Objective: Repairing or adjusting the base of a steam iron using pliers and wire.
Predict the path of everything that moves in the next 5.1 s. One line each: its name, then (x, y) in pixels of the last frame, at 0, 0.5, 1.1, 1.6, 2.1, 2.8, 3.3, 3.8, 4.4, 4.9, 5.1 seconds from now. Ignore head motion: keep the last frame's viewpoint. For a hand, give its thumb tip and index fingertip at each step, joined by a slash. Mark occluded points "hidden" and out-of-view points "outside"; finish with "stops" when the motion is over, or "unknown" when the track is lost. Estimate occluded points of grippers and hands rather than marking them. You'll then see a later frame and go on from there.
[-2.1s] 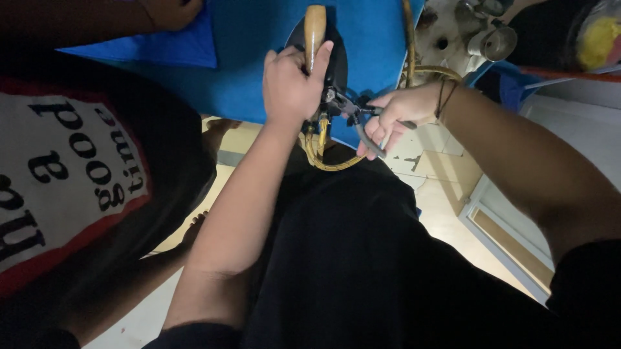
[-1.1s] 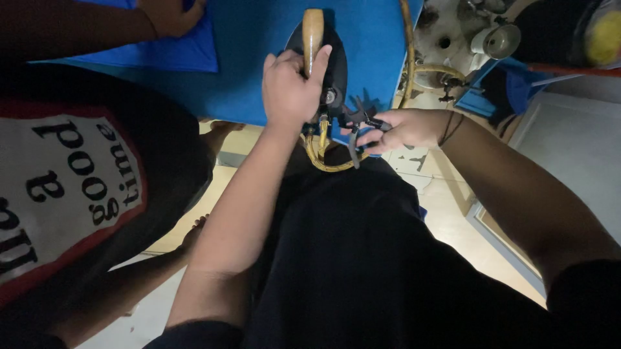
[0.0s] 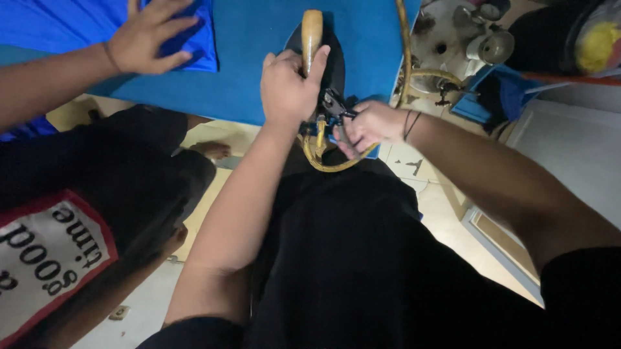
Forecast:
pliers with gray handles: (341, 112) (342, 113) (331, 112) (342, 109) (328, 119) (330, 114) (340, 111) (338, 112) (343, 125) (342, 118) (341, 117)
right hand: (352, 139)/(341, 140) (357, 133)/(331, 135) (348, 144)/(336, 136) (369, 126)/(341, 131) (338, 132)/(325, 139) (342, 143)/(338, 143) (352, 136)/(339, 139) (348, 129)/(331, 134) (351, 150)/(336, 150) (348, 135)/(335, 142) (348, 133)/(336, 141)

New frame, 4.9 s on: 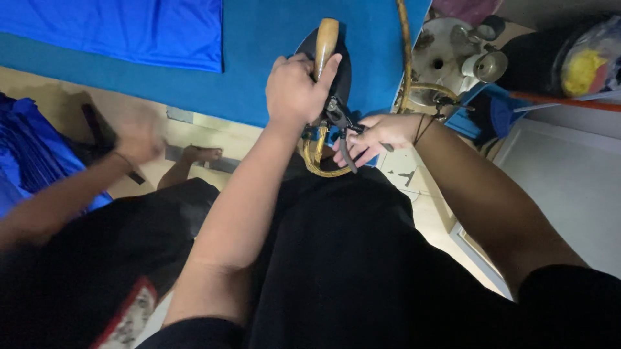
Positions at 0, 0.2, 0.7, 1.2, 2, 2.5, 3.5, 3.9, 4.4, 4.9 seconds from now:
black steam iron with wooden handle and hose: (324, 80) (324, 80) (324, 80) (326, 84) (326, 80) (327, 86) (324, 85) (322, 83) (318, 73) (312, 68)
pliers with gray handles: (344, 123) (344, 122) (344, 119) (336, 125) (342, 122) (339, 129) (378, 105) (379, 69) (370, 44) (370, 44)
left hand: (339, 58)/(315, 83) (339, 59)/(315, 83) (337, 59)/(315, 81) (340, 60)/(318, 81) (341, 62)/(319, 82) (342, 65)/(319, 86) (330, 67)/(322, 54) (297, 84)/(291, 71) (307, 115)/(301, 103) (321, 127)/(310, 113)
right hand: (350, 139)/(336, 146) (350, 137)/(337, 145) (344, 132)/(345, 151) (335, 129)/(327, 148) (343, 129)/(346, 154) (341, 133)/(336, 157) (368, 115)/(357, 125) (367, 78)/(368, 89) (326, 66)/(346, 58) (295, 81)/(324, 73)

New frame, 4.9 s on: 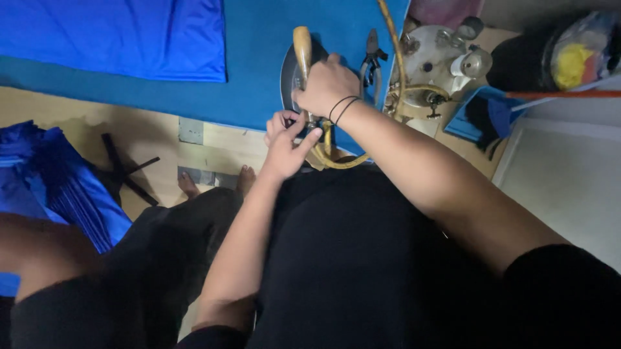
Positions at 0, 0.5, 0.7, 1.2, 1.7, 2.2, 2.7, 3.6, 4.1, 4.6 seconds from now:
black steam iron with wooden handle and hose: (306, 82) (284, 97) (277, 99) (282, 90) (264, 110) (242, 119) stops
pliers with gray handles: (373, 56) (373, 56) (373, 56) (373, 56) (373, 56) (373, 56) (373, 56) (325, 67) (323, 5) (323, 5)
left hand: (321, 136)/(309, 123) (269, 166)/(259, 154) (248, 197)/(243, 191) (265, 232)/(270, 235) (250, 227)/(255, 225) (264, 241)/(265, 243) (282, 226)/(282, 224) (313, 266)/(310, 263) (294, 269)/(296, 267) (282, 273)/(281, 270)
right hand: (292, 95)/(319, 85) (295, 99)/(295, 59) (297, 91)/(298, 68) (339, 59)/(334, 48) (302, 73)/(301, 39) (283, 57)/(291, 58) (293, 108)/(273, 94) (306, 67)/(326, 30) (354, 68)/(379, 42) (422, 107)/(423, 113)

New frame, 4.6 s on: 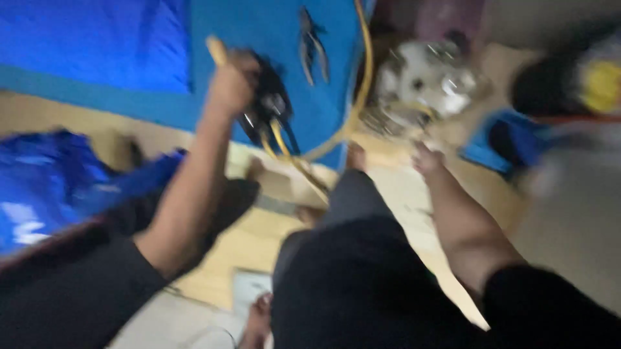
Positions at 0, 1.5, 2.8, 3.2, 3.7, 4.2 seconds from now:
pliers with gray handles: (310, 41) (310, 41) (310, 41) (310, 41) (333, 48) (428, 79)
left hand: (269, 295)/(269, 293) (278, 262)/(278, 255) (271, 69)/(292, 48) (273, 80)/(280, 60) (273, 72)/(281, 46) (272, 58)/(302, 35)
right hand: (419, 145)/(421, 153) (391, 154)/(398, 156) (403, 156)/(403, 166) (334, 76)/(343, 89) (331, 74)/(349, 43) (421, 91)/(424, 84)

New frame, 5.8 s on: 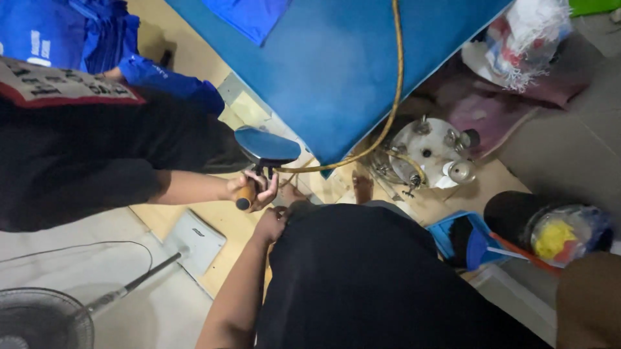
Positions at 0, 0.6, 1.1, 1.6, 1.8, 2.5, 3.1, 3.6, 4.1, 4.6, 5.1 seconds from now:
black steam iron with wooden handle and hose: (264, 158) (264, 158) (264, 158) (264, 158) (264, 158) (264, 158) (264, 158) (325, 99) (307, 66) (309, 67) (328, 85)
left hand: (289, 212)/(285, 212) (254, 241)/(253, 242) (257, 228)/(255, 227) (258, 229)/(256, 227) (265, 208)/(263, 204) (307, 145)/(299, 140) (277, 244)/(267, 244) (322, 94)/(308, 83) (302, 73)/(284, 69) (295, 69)/(281, 73) (318, 94)/(304, 94)

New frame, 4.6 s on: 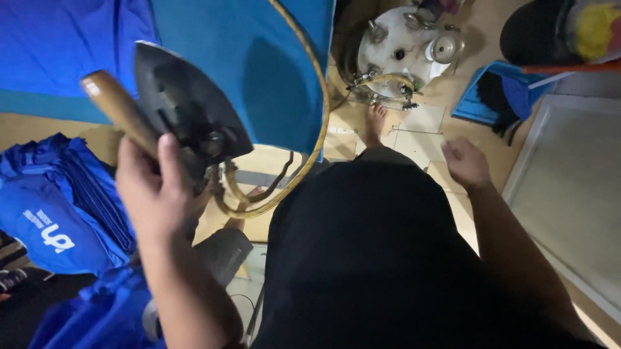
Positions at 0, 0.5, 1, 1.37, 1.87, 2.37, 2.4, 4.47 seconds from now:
black steam iron with wooden handle and hose: (180, 114) (218, 110) (223, 110) (233, 113) (231, 111) (229, 114) (230, 114) (257, 104)
left hand: (162, 136)/(159, 149) (204, 135)/(196, 143) (211, 136)/(196, 131) (218, 139)/(204, 132) (217, 137)/(204, 131) (212, 132)/(203, 133) (213, 131)/(204, 133) (242, 107)/(227, 106)
right hand: (441, 149)/(447, 153) (271, 150)/(269, 131) (239, 124)/(216, 103) (236, 129)/(229, 113) (261, 126)/(248, 95) (329, 127)/(327, 115) (331, 128)/(329, 116) unknown

